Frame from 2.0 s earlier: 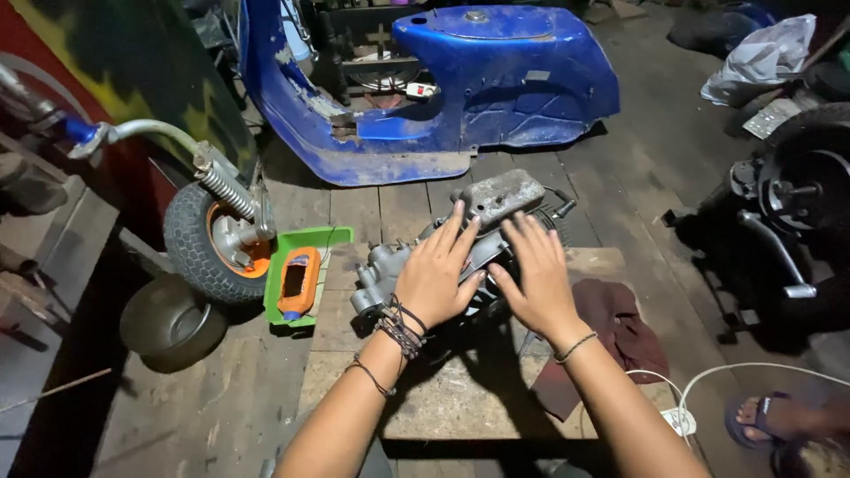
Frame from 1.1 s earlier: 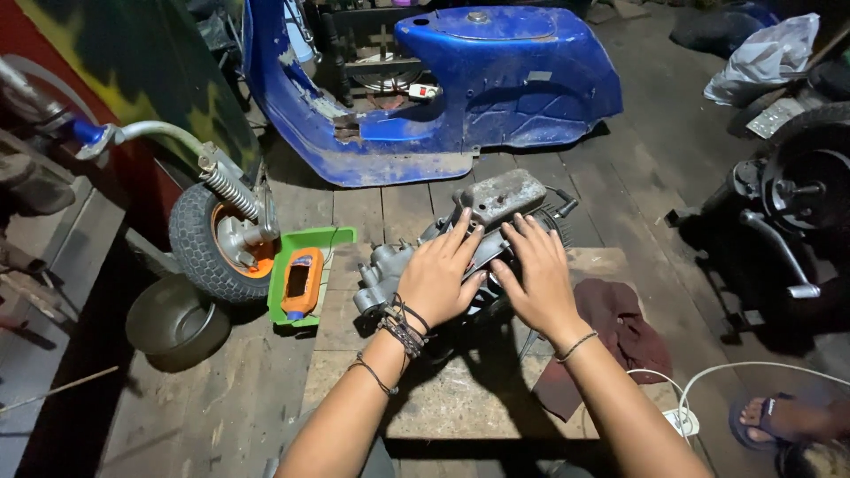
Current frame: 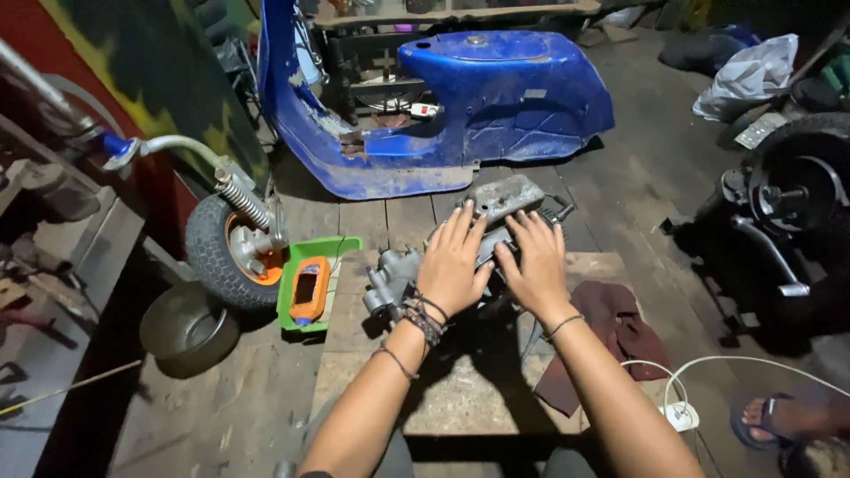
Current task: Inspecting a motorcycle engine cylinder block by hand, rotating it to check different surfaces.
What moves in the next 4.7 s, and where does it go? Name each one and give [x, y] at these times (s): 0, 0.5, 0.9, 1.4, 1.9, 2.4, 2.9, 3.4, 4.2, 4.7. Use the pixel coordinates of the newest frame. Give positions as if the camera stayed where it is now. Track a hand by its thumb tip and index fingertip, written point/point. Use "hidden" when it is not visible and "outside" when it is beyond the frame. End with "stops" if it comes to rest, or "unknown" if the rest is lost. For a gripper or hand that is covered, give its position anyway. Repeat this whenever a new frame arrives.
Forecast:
black cleaning brush: hidden hidden hidden hidden hidden hidden hidden hidden [522, 346] [543, 312]
left hand: [488, 264]/[483, 216] [490, 269]/[492, 227] [489, 274]/[487, 226] [485, 271]/[486, 230] [486, 275]/[492, 227] [484, 273]/[490, 225] [482, 274]/[488, 226] [527, 287]/[541, 253] [517, 300]/[522, 280] [516, 305]/[522, 279]
right hand: [496, 248]/[508, 218] [496, 248]/[509, 214] [495, 247]/[507, 212] [494, 256]/[508, 215] [495, 260]/[509, 215] [501, 270]/[513, 220] [502, 272]/[513, 220] [567, 260]/[579, 243] [522, 346]/[534, 339] [545, 324]/[560, 317]

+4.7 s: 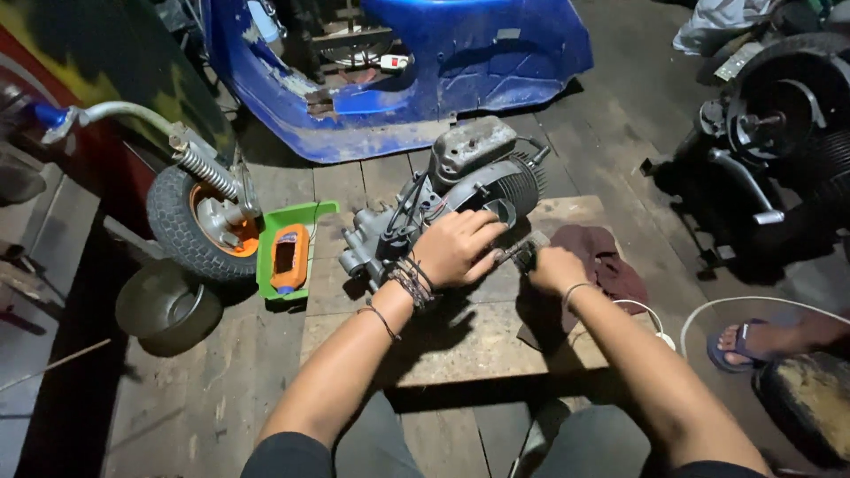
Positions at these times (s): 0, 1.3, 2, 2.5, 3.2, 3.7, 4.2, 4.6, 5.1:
grey metal scooter engine block: [449, 210] [457, 216] stops
black cleaning brush: [529, 263] [531, 161] [567, 68] [554, 25] [510, 164] [497, 163] [511, 156] [519, 155] [519, 164]
left hand: [499, 252]/[504, 226] [439, 190]/[428, 163] [448, 187]/[432, 165] [438, 179]/[426, 163] [444, 188]/[435, 168] [441, 185]/[435, 171] [438, 186]/[435, 173] [439, 189]/[435, 177] [444, 193]/[439, 177]
right hand: [532, 274]/[546, 267] [553, 174]/[543, 161] [570, 104]/[578, 88] [556, 61]/[559, 37] [523, 178]/[520, 165] [513, 166]/[507, 156] [529, 168]/[519, 142] [543, 169]/[532, 141] [540, 174]/[530, 151]

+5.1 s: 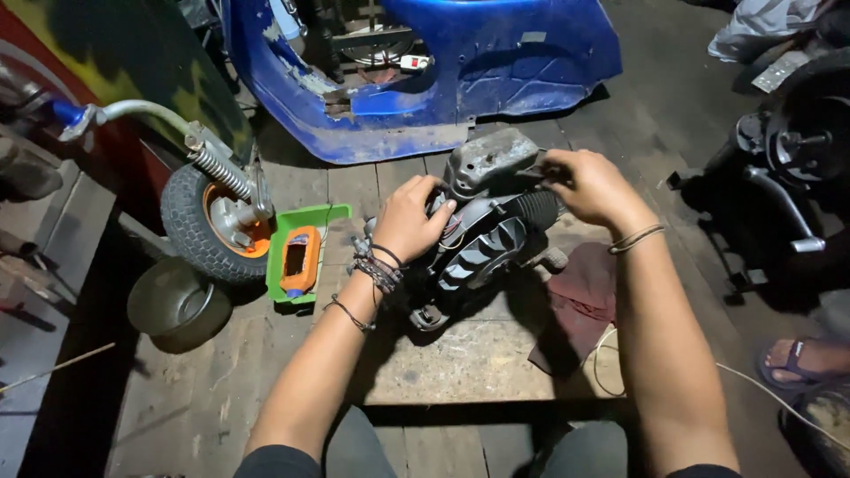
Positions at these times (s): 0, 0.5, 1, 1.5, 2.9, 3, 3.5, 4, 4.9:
grey metal scooter engine block: [467, 228] [465, 228] [449, 229] [457, 230] stops
black cleaning brush: [529, 178] [519, 179] [513, 179] [527, 177] [524, 176] [526, 177] [513, 183] [520, 176] [511, 182]
left hand: [448, 208]/[444, 191] [447, 209]/[454, 167] [469, 210]/[448, 172] [473, 218]/[459, 175] stops
right hand: [551, 189]/[541, 164] [540, 191]/[523, 167] [518, 187]/[528, 181] [542, 183]/[544, 175] [538, 182]/[528, 159] [539, 186]/[528, 161] [526, 193]/[513, 165] [533, 185]/[527, 157] [527, 189]/[515, 163]

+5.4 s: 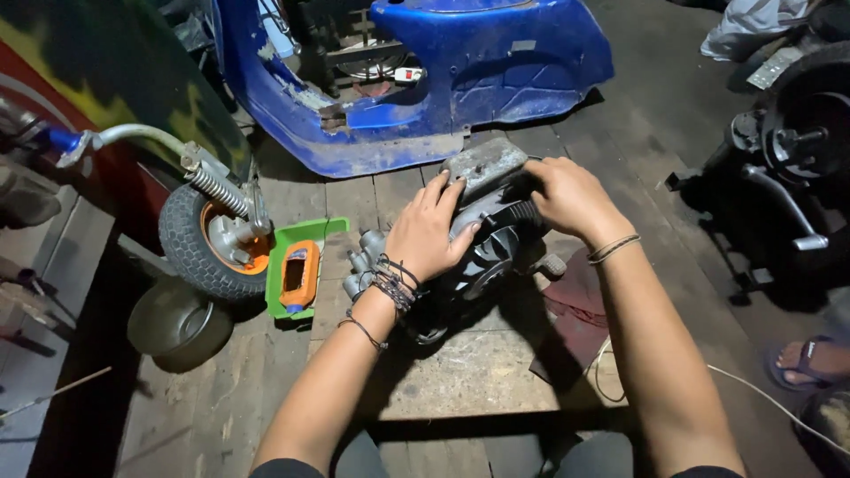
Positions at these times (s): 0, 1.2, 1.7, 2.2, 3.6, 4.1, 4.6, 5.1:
black cleaning brush: [521, 187] [508, 193] [512, 193] [507, 193] [508, 191] [495, 200] [510, 190] [491, 203]
right hand: [537, 194]/[524, 171] [524, 200]/[507, 171] [527, 202]/[518, 178] [527, 198]/[512, 174] [529, 201]/[514, 176] [516, 209]/[501, 186] [530, 205]/[517, 176] [512, 216]/[498, 187]

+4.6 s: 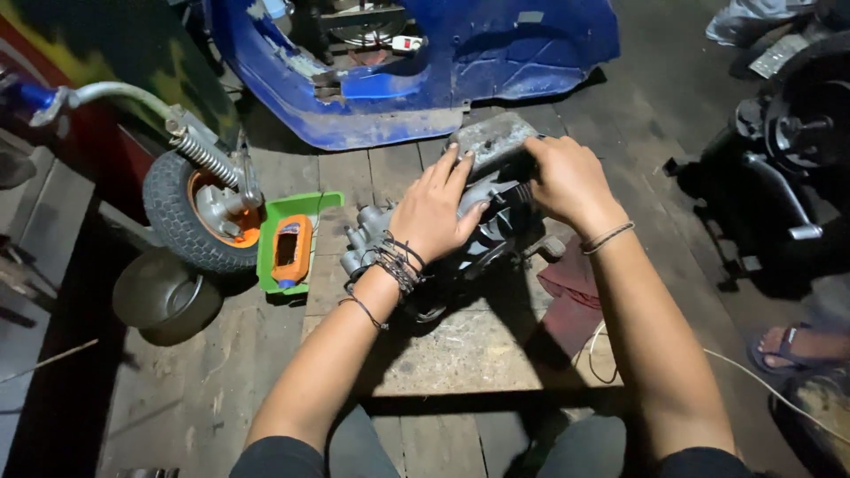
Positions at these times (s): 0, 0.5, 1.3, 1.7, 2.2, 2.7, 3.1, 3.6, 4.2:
black cleaning brush: [519, 167] [498, 181] [533, 167] [530, 163] [513, 173] [526, 165] [515, 169] stops
right hand: [539, 184]/[527, 153] [520, 195]/[507, 165] [554, 178]/[535, 151] [547, 182]/[535, 148] [532, 187]/[517, 159] [549, 178]/[531, 152] [536, 182]/[521, 151] stops

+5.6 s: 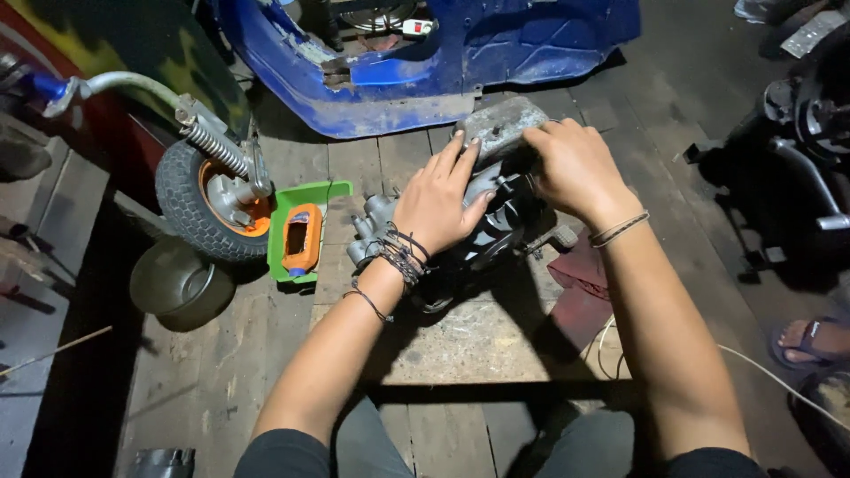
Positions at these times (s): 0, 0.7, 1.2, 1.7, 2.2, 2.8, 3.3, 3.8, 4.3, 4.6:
grey metal scooter engine block: [467, 204] [470, 204] [470, 205] [468, 209] [466, 208] [462, 207] [447, 203] [457, 204] stops
black cleaning brush: [522, 161] [520, 162] [519, 163] [512, 168] [523, 161] [520, 166] [529, 172] stops
left hand: [489, 194]/[475, 140] [489, 195]/[476, 140] [490, 195]/[476, 141] [489, 197]/[474, 141] [490, 195]/[475, 141] [486, 198]/[473, 144] [488, 200]/[472, 145] [490, 196]/[471, 154] stops
right hand: [548, 172]/[529, 143] [547, 174]/[527, 144] [546, 174]/[527, 145] [532, 173]/[517, 152] [544, 174]/[529, 143] [539, 177]/[528, 148] [539, 181]/[532, 160] [542, 185]/[539, 166] [534, 188]/[528, 166] [532, 183]/[530, 163]

